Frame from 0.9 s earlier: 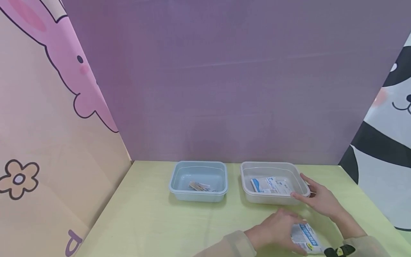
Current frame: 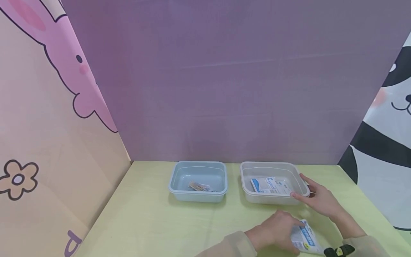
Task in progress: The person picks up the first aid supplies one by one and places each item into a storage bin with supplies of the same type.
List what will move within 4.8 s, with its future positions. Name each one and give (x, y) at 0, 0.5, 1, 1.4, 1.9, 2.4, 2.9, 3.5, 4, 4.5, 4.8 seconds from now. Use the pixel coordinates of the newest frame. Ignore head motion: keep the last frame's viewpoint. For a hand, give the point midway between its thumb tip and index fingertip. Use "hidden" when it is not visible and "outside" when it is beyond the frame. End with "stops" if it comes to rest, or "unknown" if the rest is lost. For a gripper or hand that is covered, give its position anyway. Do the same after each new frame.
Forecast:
white and blue first aid packet: (304, 238) (300, 227) (296, 214) (290, 207) (284, 189) (280, 181) (276, 178) (275, 177) (276, 179) (272, 177) (271, 178)
left hand: (307, 235) (304, 225) (299, 213) (293, 205) (287, 190) (281, 178) (277, 176) stops

